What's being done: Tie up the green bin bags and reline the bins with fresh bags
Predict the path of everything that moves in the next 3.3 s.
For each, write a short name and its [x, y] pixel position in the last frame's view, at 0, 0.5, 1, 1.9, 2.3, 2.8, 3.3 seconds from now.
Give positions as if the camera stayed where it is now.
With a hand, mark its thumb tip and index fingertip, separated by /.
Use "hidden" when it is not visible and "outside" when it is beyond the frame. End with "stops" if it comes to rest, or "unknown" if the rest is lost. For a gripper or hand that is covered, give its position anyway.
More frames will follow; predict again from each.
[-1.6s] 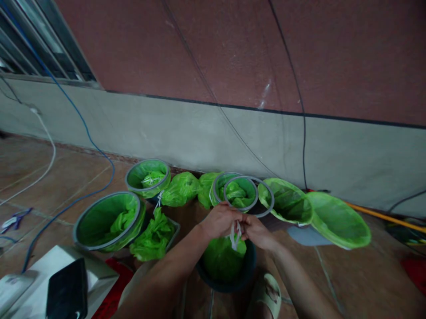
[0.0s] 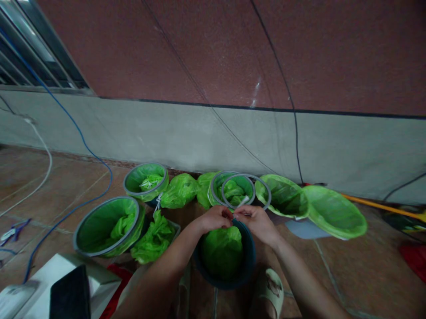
left hand: [235, 223]/[232, 222] [235, 220]/[238, 223] [233, 220]/[233, 220] [232, 213]/[237, 208] [227, 214]/[231, 218] [225, 243]/[227, 228] unknown
right hand: [235, 216]/[232, 217] [235, 208]/[232, 205] [234, 219]/[233, 224] [234, 213]/[233, 221] [242, 217]/[239, 223] [243, 223]/[240, 229] [227, 239]/[225, 212]

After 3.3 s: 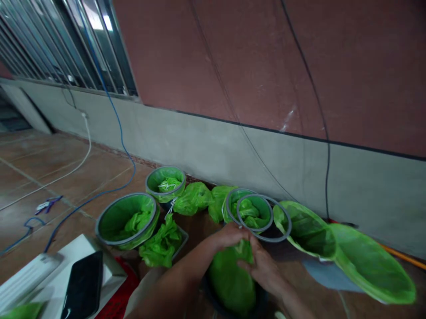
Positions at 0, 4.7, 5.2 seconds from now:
filled green bin bag with white drawstring: [232, 276] [195, 186] [195, 186]

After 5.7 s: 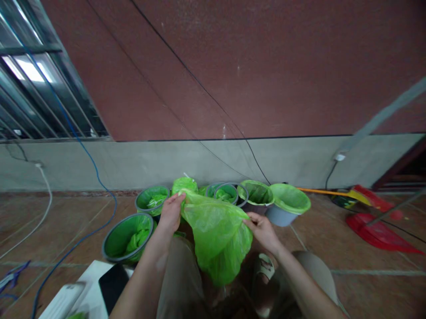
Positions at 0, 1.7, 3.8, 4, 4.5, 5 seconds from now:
fresh empty green bin bag: [217, 236] [238, 212] [182, 253] [186, 248] [194, 248] [201, 259]
left hand: [188, 194]/[186, 197] [171, 210]/[169, 206] [166, 223]/[167, 220] [158, 217]/[158, 216] [157, 214]/[167, 216] [152, 219]/[166, 222]

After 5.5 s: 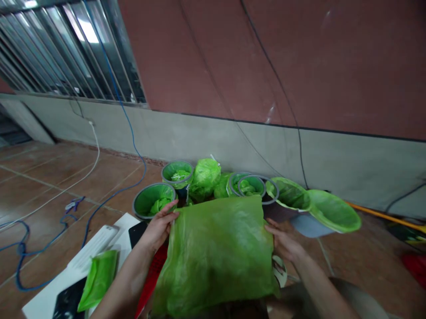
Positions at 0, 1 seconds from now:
fresh empty green bin bag: [218, 254] [244, 233]
left hand: [181, 215]/[179, 200] [187, 203]/[187, 202]
right hand: [265, 224]/[264, 217] [307, 221]/[303, 218]

